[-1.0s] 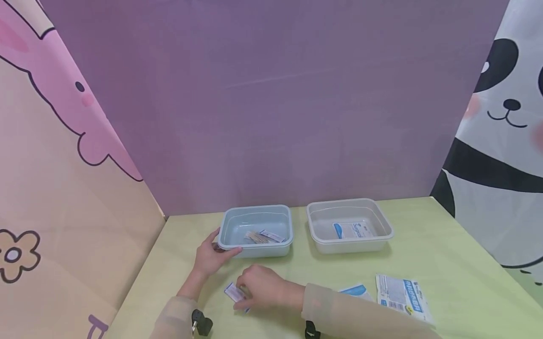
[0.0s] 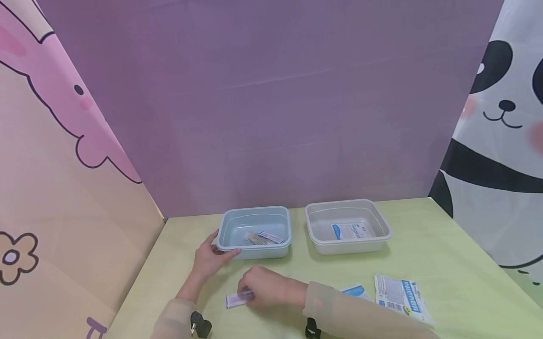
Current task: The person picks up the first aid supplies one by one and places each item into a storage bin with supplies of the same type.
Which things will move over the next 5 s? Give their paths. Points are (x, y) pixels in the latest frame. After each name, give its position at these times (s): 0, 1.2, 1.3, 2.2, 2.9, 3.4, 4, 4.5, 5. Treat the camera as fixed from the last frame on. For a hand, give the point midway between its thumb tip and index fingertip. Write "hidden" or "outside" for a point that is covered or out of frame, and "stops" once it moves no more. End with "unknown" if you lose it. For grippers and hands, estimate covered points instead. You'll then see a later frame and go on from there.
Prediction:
small white and blue bandage packet: (240, 299) (250, 276) (251, 270) (259, 240) (260, 237) (261, 235) stops
right hand: (256, 293) (266, 271) (266, 266) (274, 238) (274, 236) (275, 234) stops

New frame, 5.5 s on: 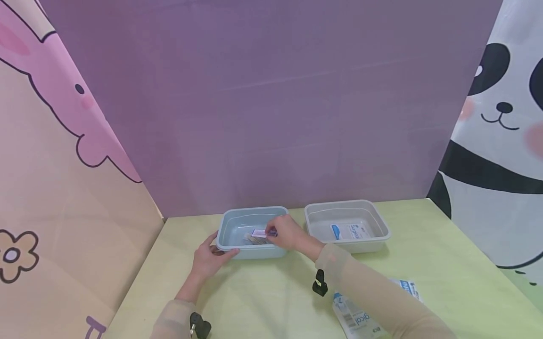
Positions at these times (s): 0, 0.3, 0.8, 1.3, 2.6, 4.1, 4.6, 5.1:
right hand: (278, 233) (277, 233) (278, 228) (288, 222) (306, 216) (318, 215) (325, 215) (335, 215)

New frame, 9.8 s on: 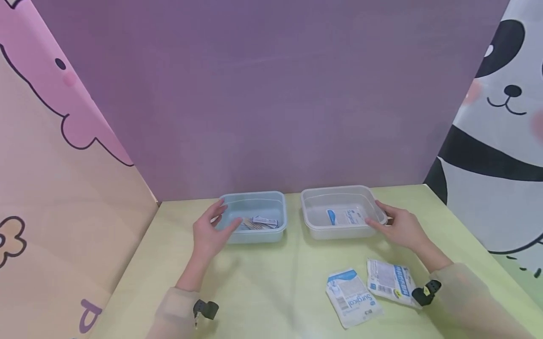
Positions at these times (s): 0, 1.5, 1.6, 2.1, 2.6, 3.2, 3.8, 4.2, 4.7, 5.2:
left hand: (244, 208) (309, 234) (312, 235) (330, 251) (348, 268) (357, 278) (367, 288) (372, 295) (372, 300) (368, 295)

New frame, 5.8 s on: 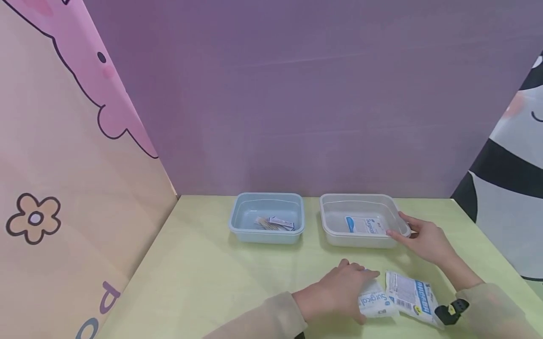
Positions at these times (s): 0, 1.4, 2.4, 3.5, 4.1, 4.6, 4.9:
white and blue surgical packet: (372, 299) (356, 225) (354, 218) (361, 217) (360, 216) (360, 220) (353, 223)
left hand: (380, 292) (362, 224) (361, 216) (369, 216) (367, 214) (367, 214) (376, 210)

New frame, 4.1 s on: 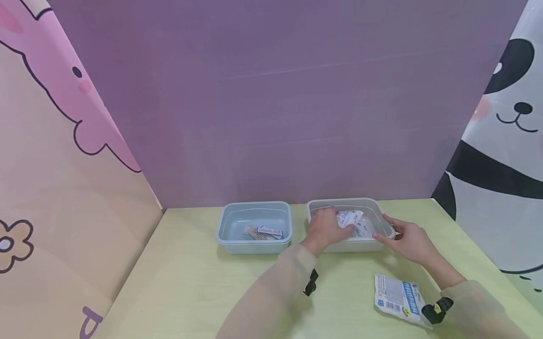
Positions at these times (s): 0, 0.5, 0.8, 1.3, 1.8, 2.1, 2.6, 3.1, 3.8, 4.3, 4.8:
white packet with blue and yellow label: (400, 299) (400, 299) (400, 299) (400, 299) (400, 299) (400, 299) (400, 299) (402, 298) (403, 300) (404, 301) (391, 288)
left hand: (354, 217) (354, 217) (362, 213) (381, 223) (402, 252) (406, 269) (403, 286) (406, 291) (408, 294) (405, 296) (391, 282)

